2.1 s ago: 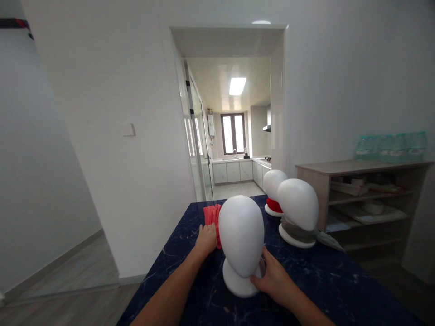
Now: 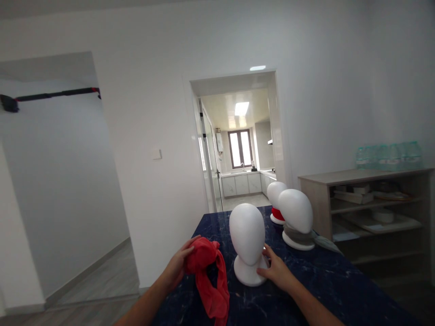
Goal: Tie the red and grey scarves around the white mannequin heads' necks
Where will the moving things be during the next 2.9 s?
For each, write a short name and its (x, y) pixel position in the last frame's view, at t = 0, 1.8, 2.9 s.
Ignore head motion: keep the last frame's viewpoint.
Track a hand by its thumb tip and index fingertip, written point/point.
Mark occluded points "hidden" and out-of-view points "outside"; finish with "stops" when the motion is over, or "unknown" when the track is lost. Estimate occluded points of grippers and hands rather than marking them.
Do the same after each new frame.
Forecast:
red scarf: (209, 274) (206, 279) (220, 238)
left hand: (197, 246)/(201, 238) (204, 253)/(206, 250) (229, 174)/(234, 173)
right hand: (260, 271)/(259, 242) (259, 271)/(258, 243) (241, 248)/(249, 215)

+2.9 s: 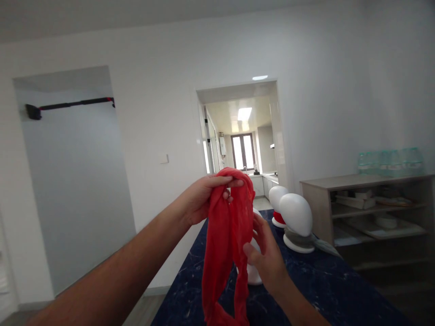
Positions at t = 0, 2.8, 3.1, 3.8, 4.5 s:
red scarf: (226, 235) (271, 272) (270, 274) (264, 278) (254, 279)
left hand: (234, 181)/(238, 180) (248, 284)/(248, 265) (259, 286)/(261, 277) (248, 282)/(253, 276) (250, 277)/(252, 274)

